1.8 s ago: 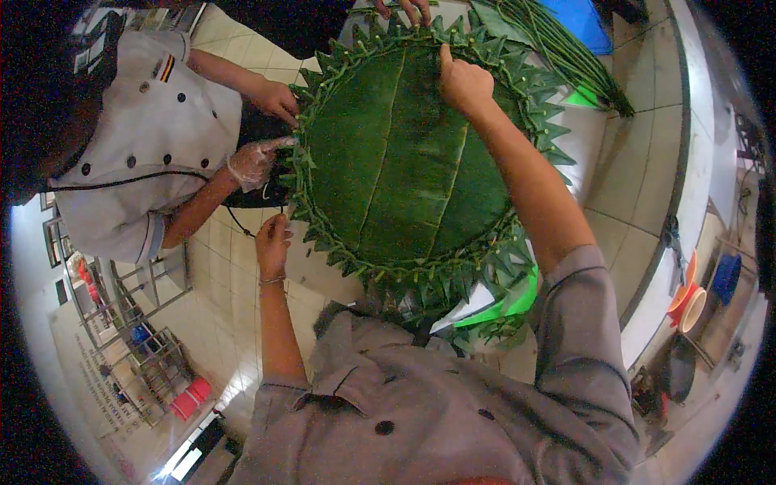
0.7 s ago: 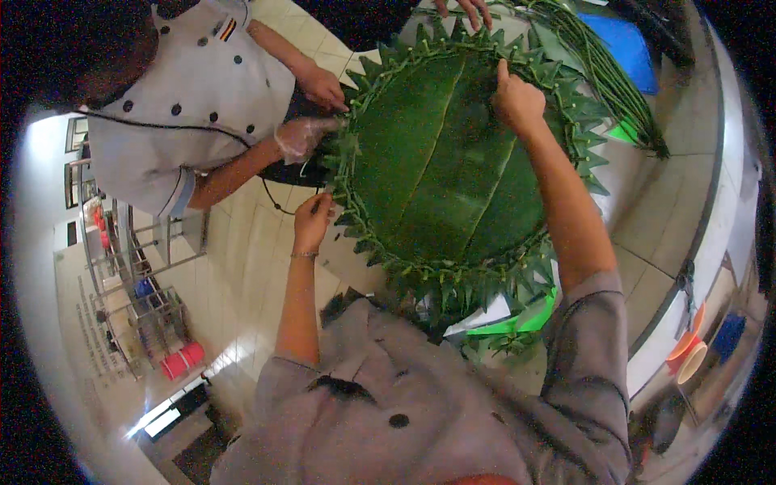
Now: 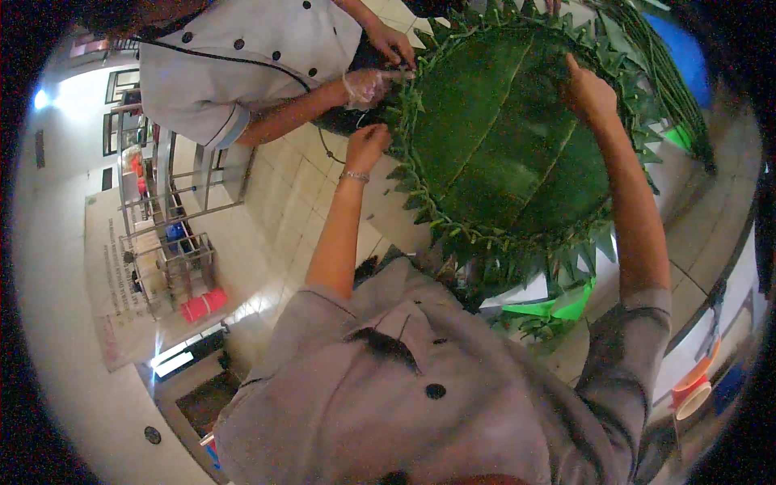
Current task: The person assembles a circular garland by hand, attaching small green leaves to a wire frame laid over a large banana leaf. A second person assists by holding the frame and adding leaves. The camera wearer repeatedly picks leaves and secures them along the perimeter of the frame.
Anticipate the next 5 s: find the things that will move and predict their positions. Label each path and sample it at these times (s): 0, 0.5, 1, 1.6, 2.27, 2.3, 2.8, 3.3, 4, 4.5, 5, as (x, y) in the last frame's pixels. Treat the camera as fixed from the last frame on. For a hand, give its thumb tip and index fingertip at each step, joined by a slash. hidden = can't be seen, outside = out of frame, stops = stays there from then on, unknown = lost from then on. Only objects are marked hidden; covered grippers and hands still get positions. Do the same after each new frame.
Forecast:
left hand: (389, 127)/(390, 130) (408, 120)/(401, 125) (406, 122)/(398, 128) (416, 121)/(414, 123) (416, 127)/(417, 120) (417, 128)/(418, 121) (414, 126)/(415, 121) (409, 127)/(411, 123) (410, 122)/(414, 119) (413, 124)/(416, 121) (416, 124)/(415, 128)
right hand: (568, 86)/(571, 57) (562, 133)/(561, 106) (530, 145)/(527, 125) (505, 150)/(504, 138) (461, 143)/(470, 136) (460, 142)/(468, 136) (448, 111)/(454, 105) (437, 110)/(446, 104) (426, 127)/(429, 119) (427, 130)/(430, 125) (425, 133)/(427, 128)

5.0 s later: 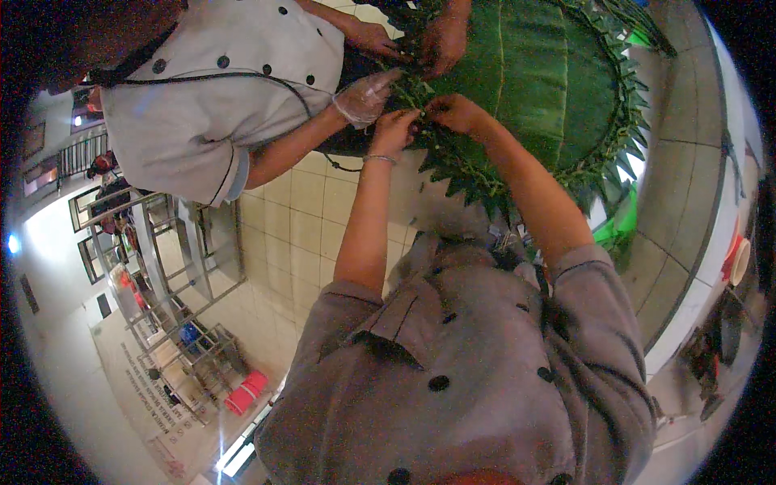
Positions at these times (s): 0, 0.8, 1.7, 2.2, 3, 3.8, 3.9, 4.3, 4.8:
braided green bean garland ring: (521, 87) (524, 91) (525, 94) (527, 102) (532, 103) (517, 97) stops
left hand: (418, 112)/(418, 117) (419, 110)/(417, 114) (415, 127)/(412, 116) (414, 190)/(411, 193) (588, 147)/(583, 140) (599, 153)/(590, 147) stops
right hand: (430, 118)/(427, 114) (429, 115)/(429, 114) (428, 115)/(438, 111) (599, 127)/(594, 118) (611, 171)/(609, 166) (604, 152)/(600, 153) stops

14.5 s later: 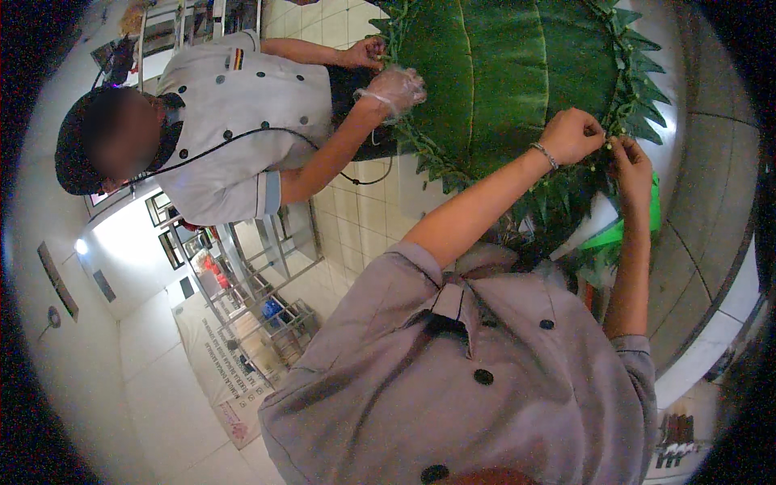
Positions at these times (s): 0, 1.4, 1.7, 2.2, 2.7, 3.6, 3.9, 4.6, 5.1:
braided green bean garland ring: (508, 81) (509, 88) (509, 85) (511, 90) (512, 91) (510, 92) (511, 94) (509, 98) (508, 100)
right hand: (614, 141)/(612, 143) (611, 136)/(613, 131) (614, 137)/(620, 133) (614, 134)/(617, 131) (611, 135)/(617, 132) (610, 136)/(621, 134) (615, 135)/(621, 134) (615, 130)/(620, 126) (616, 130)/(622, 127)

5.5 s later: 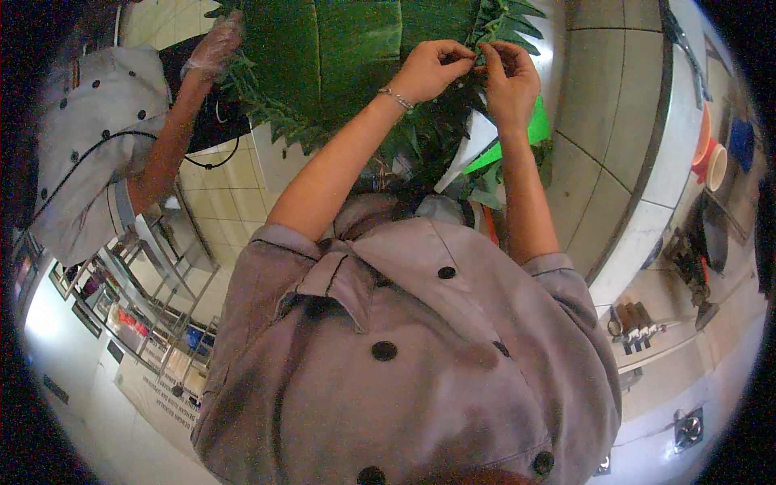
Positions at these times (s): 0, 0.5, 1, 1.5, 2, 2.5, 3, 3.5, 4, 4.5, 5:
braided green bean garland ring: (361, 40) (360, 40) (360, 39) (357, 39) (358, 25) (356, 24) (357, 35) (360, 41) stops

